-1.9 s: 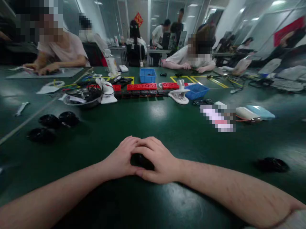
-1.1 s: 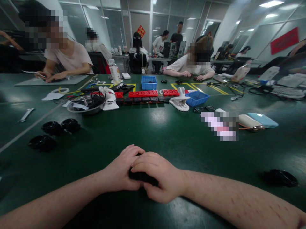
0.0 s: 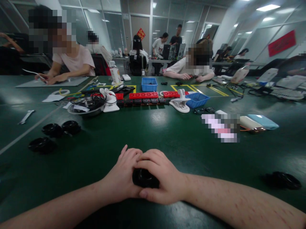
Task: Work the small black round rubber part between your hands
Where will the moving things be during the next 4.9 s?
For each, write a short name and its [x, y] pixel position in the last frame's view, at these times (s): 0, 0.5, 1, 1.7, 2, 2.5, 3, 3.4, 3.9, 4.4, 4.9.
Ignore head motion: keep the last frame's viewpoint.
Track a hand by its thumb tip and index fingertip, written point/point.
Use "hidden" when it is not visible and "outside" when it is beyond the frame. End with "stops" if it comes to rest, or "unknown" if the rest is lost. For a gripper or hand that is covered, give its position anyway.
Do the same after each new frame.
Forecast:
small black round rubber part: [145, 177] [146, 180] [146, 176] [146, 179] [145, 184] [145, 179] [146, 185] [147, 176] [145, 182] [148, 179] [146, 185]
left hand: [149, 192]/[148, 162] [141, 184]/[149, 171] [148, 198]/[151, 161] [140, 187]/[151, 173] [145, 195]/[155, 167] [146, 188]/[146, 172] [148, 203]/[156, 165] [151, 203]/[150, 163] [140, 190]/[150, 172] [149, 191]/[149, 164] [139, 191]/[154, 171]
right hand: [139, 198]/[134, 168] [149, 188]/[138, 186] [140, 191]/[136, 164] [151, 190]/[139, 191] [142, 202]/[132, 183] [138, 192]/[138, 175] [144, 205]/[133, 183] [146, 183]/[141, 164] [144, 194]/[134, 183] [143, 200]/[139, 169] [152, 195]/[135, 189]

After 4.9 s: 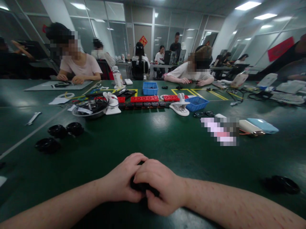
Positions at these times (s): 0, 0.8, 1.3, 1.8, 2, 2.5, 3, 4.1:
left hand: [138, 191]/[153, 171] [139, 196]/[153, 175] [144, 203]/[151, 166] [142, 195]/[153, 171] [141, 203]/[156, 171] [141, 192]/[152, 173] [141, 202]/[157, 167] [144, 207]/[152, 166]
right hand: [150, 193]/[134, 187] [147, 195]/[136, 189] [132, 203]/[136, 170] [150, 201]/[137, 205] [142, 209]/[131, 187] [142, 195]/[135, 185] [141, 208]/[131, 184] [138, 208]/[136, 177]

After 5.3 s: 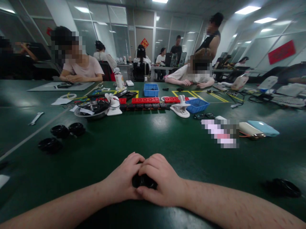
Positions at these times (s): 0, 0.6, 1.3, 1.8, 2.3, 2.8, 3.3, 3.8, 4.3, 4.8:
small black round rubber part: [144, 181] [145, 193] [144, 186] [145, 190] [145, 189] [147, 192] [145, 185] [146, 191] [144, 186] [144, 186]
left hand: [145, 191]/[148, 178] [143, 205]/[157, 172] [142, 201]/[150, 183] [143, 208]/[158, 168] [146, 201]/[151, 179] [148, 211]/[155, 171] [143, 200]/[154, 176] [143, 211]/[157, 170] [140, 193]/[152, 175] [143, 205]/[154, 164]
right hand: [137, 190]/[139, 178] [145, 206]/[133, 193] [142, 191]/[137, 185] [149, 210]/[134, 179] [135, 204]/[135, 187] [142, 215]/[133, 184] [135, 198]/[136, 179] [142, 212]/[132, 183] [146, 195]/[135, 187] [138, 207]/[134, 174]

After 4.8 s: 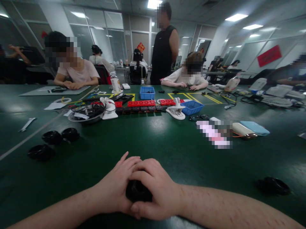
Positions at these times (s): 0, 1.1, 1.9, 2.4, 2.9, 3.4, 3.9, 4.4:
left hand: [138, 211]/[149, 167] [142, 206]/[146, 176] [140, 213]/[151, 173] [140, 199]/[144, 178] [142, 210]/[149, 170] [140, 199]/[143, 178] [138, 205]/[151, 173] [141, 201]/[145, 181]
right hand: [131, 215]/[128, 180] [128, 215]/[128, 180] [133, 215]/[126, 182] [129, 203]/[130, 180] [138, 211]/[126, 187] [129, 204]/[131, 177] [144, 209]/[126, 196] [128, 207]/[130, 181]

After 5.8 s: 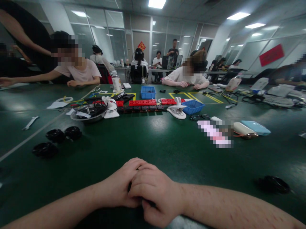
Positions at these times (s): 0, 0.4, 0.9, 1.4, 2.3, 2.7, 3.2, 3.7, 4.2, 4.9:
small black round rubber part: [142, 195] [142, 189] [142, 196] [141, 187] [142, 189] [141, 192] [143, 192] [141, 194] [141, 190] [141, 194]
left hand: [138, 199]/[155, 173] [145, 199]/[148, 175] [137, 198]/[154, 175] [142, 195]/[147, 177] [145, 200]/[148, 176] [138, 199]/[151, 178] [142, 211]/[152, 173] [136, 207]/[151, 179] [142, 209]/[150, 173] [137, 210]/[155, 173]
right hand: [145, 206]/[130, 201] [131, 207]/[133, 180] [148, 206]/[130, 202] [131, 199]/[133, 179] [129, 208]/[132, 179] [141, 200]/[131, 194] [135, 215]/[132, 184] [141, 205]/[130, 196] [130, 215]/[131, 179] [139, 208]/[126, 186]

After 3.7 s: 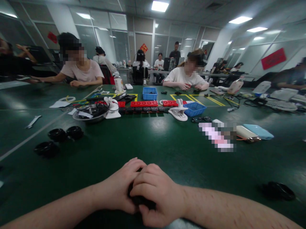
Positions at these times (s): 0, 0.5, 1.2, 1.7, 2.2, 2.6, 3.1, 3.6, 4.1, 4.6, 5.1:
small black round rubber part: [142, 197] [142, 193] [142, 197] [141, 190] [141, 195] [141, 189] [142, 196] [141, 185] [142, 195] [142, 184] [141, 190]
left hand: [136, 210]/[152, 181] [143, 213]/[151, 176] [138, 214]/[156, 176] [139, 200]/[148, 178] [138, 216]/[153, 172] [141, 204]/[147, 178] [136, 201]/[155, 172] [143, 199]/[147, 176] [134, 197]/[156, 178] [141, 194]/[141, 178] [136, 196]/[152, 177]
right hand: [142, 208]/[131, 199] [132, 219]/[132, 182] [140, 212]/[127, 189] [139, 199]/[131, 181] [142, 213]/[127, 186] [129, 212]/[133, 178] [146, 206]/[128, 194] [134, 201]/[134, 174] [149, 207]/[126, 195] [134, 197]/[135, 174] [150, 205]/[131, 199]

